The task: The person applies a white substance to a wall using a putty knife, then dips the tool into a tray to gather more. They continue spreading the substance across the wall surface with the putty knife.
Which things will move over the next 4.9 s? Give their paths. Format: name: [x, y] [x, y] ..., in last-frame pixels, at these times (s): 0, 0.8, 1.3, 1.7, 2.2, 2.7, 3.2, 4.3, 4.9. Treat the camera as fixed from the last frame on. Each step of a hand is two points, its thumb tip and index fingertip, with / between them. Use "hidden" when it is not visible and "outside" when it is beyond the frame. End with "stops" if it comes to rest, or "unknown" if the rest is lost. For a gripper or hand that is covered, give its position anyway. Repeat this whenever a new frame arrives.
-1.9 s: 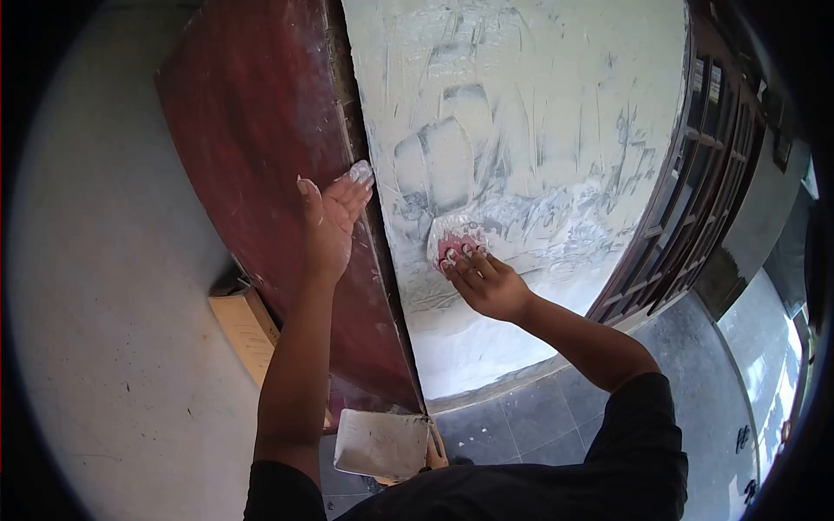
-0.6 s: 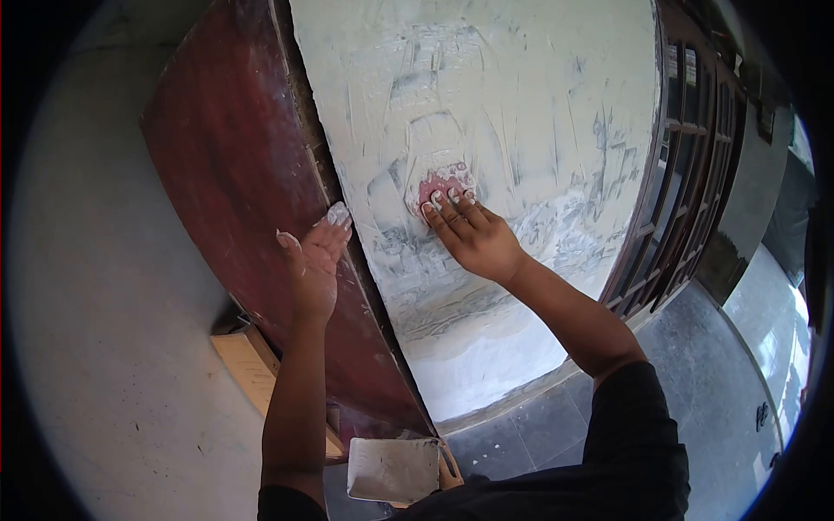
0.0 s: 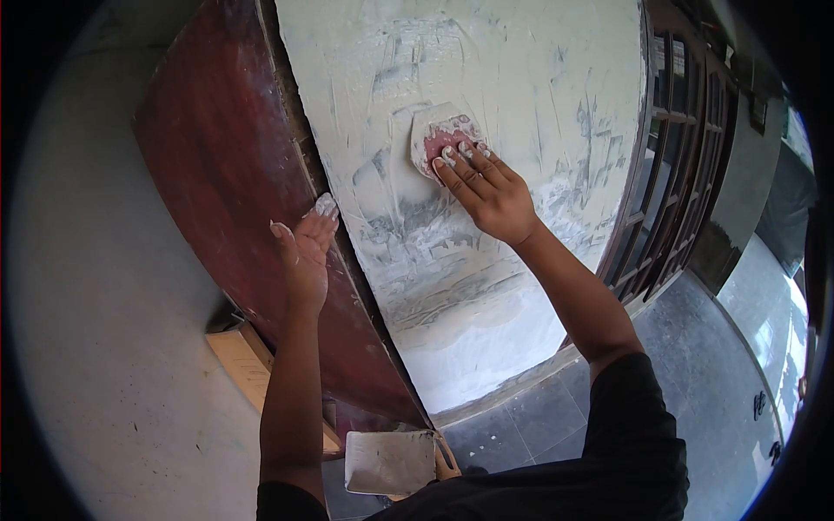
red plaster-covered putty knife: [446, 139] [409, 217] [388, 136] [397, 258] [406, 214] [410, 204] [441, 242] [446, 260] [438, 261]
left hand: [269, 223]/[319, 206] [267, 226]/[321, 208] [267, 226]/[323, 207] [268, 225]/[322, 204] [270, 226]/[322, 207] [272, 229]/[321, 209] [283, 236]/[319, 213] stops
right hand: [464, 192]/[442, 169] [420, 253]/[402, 235] [407, 187]/[384, 158] [419, 296]/[399, 283] [419, 252]/[398, 235] [438, 252]/[412, 235] [454, 275]/[438, 261] [463, 298]/[448, 285] [454, 296]/[438, 284]

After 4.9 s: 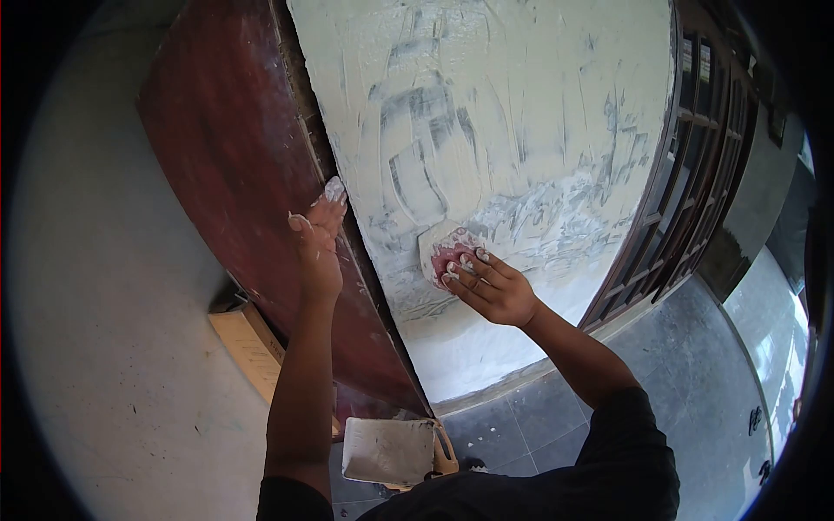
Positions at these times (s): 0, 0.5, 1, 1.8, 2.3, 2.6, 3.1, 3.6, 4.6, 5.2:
red plaster-covered putty knife: [451, 253] [439, 209] [439, 170] [474, 158] [472, 272] [441, 161] [474, 217] [479, 273] [527, 204] [532, 250]
right hand: [467, 290]/[450, 278] [452, 247]/[436, 229] [457, 223]/[440, 199] [493, 206]/[474, 181] [483, 305]/[468, 290] [463, 212]/[440, 188] [492, 255]/[477, 236] [490, 305]/[478, 290] [542, 238]/[527, 218] [542, 280]/[532, 260]

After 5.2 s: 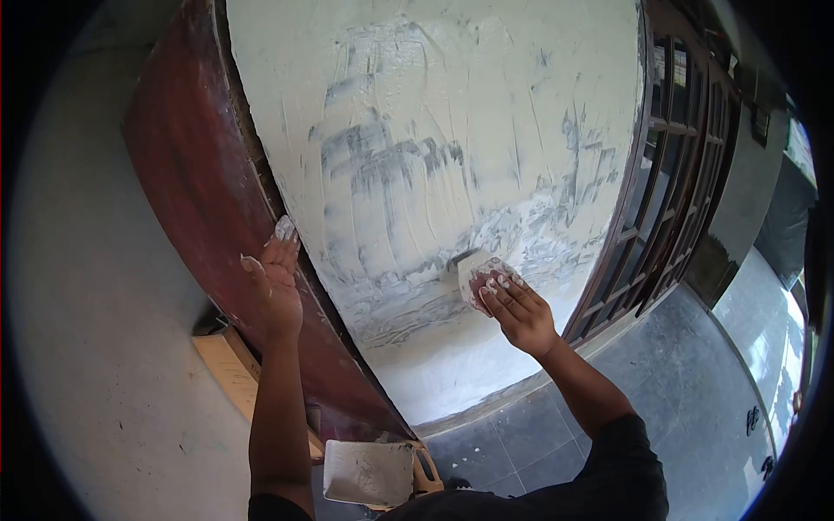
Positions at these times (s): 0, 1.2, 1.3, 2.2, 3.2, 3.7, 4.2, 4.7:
red plaster-covered putty knife: [486, 279] [428, 145] [432, 177] [504, 360] [410, 487] [377, 494] [387, 499] [392, 511]
left hand: [238, 259]/[277, 234] [232, 261]/[276, 231] [233, 259]/[276, 231] [351, 418]/[373, 389] [307, 516]/[330, 507] [354, 519]/[378, 514] [352, 510]/[377, 505] [350, 509]/[376, 505]
right hand: [497, 309]/[485, 290] [442, 187]/[425, 159] [443, 219]/[427, 192] [523, 383]/[511, 357] [416, 491]/[410, 484] [388, 503]/[377, 493] [389, 511]/[386, 500] outside/[391, 512]

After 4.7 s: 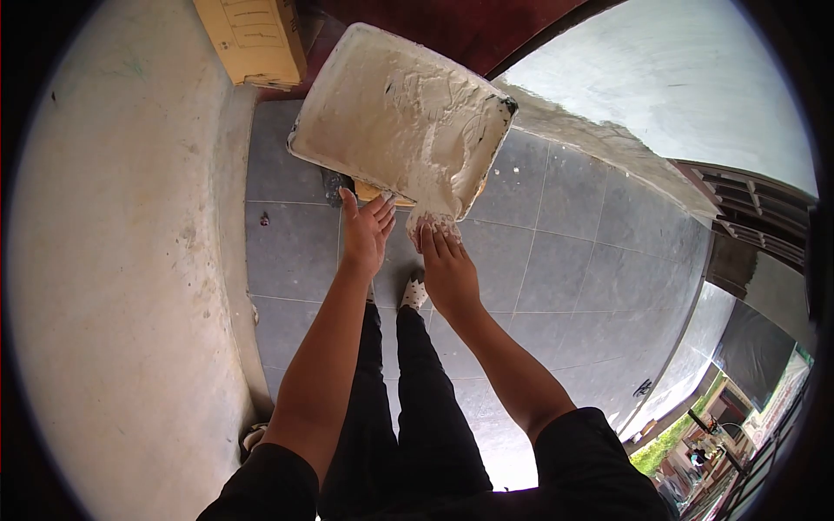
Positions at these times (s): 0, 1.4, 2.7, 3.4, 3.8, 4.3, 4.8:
red plaster-covered putty knife: [431, 225] [441, 193] [449, 192] [454, 178] [444, 173] [422, 180] [422, 175]
left hand: [339, 192]/[387, 194] [342, 196]/[390, 197] [359, 199]/[402, 202] unknown
right hand: [434, 255]/[430, 226] [459, 198]/[452, 183] [476, 187]/[468, 169] [475, 181]/[472, 159] [463, 178]/[461, 158] [437, 183]/[433, 168] [442, 163]/[434, 149]

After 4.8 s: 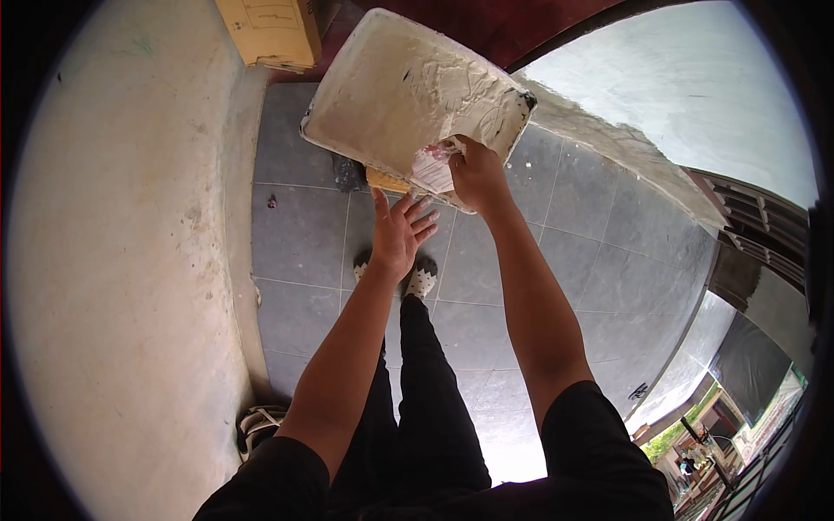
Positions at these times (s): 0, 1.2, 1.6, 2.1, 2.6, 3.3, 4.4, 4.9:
red plaster-covered putty knife: [437, 165] [513, 177] [492, 175] [665, 121] hidden hidden hidden hidden
left hand: [372, 189]/[418, 192] [370, 215]/[411, 213] [373, 236]/[409, 230] [370, 151]/[433, 160] unknown
right hand: [457, 155]/[450, 140] [535, 179]/[525, 165] [512, 174]/[503, 164] [689, 145]/[666, 97] unknown

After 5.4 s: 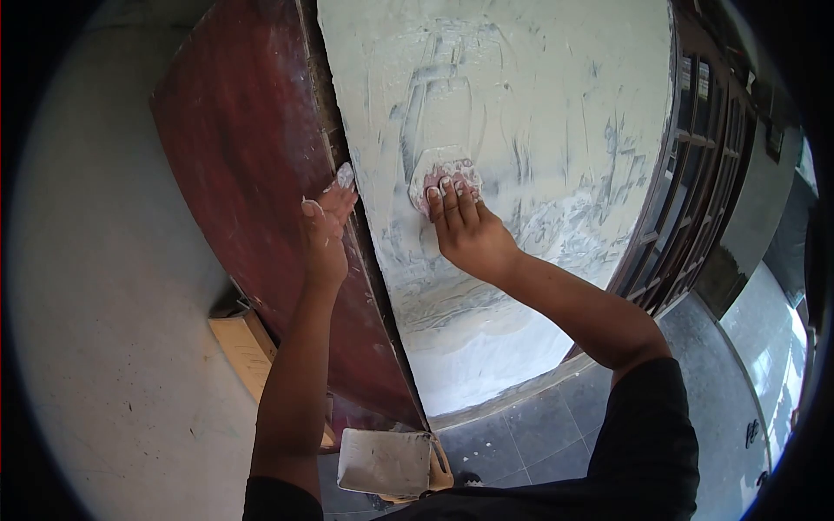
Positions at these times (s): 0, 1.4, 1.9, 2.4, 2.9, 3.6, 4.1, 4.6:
red plaster-covered putty knife: [444, 181] [493, 211] [514, 176] [537, 167] [552, 176] [511, 174] [505, 263] [520, 241]
right hand: [452, 216]/[440, 190] [503, 246]/[492, 218] [525, 213]/[516, 183] [544, 204]/[538, 174] [558, 211]/[554, 182] [519, 211]/[516, 180] [515, 293]/[511, 265] [530, 264]/[524, 237]

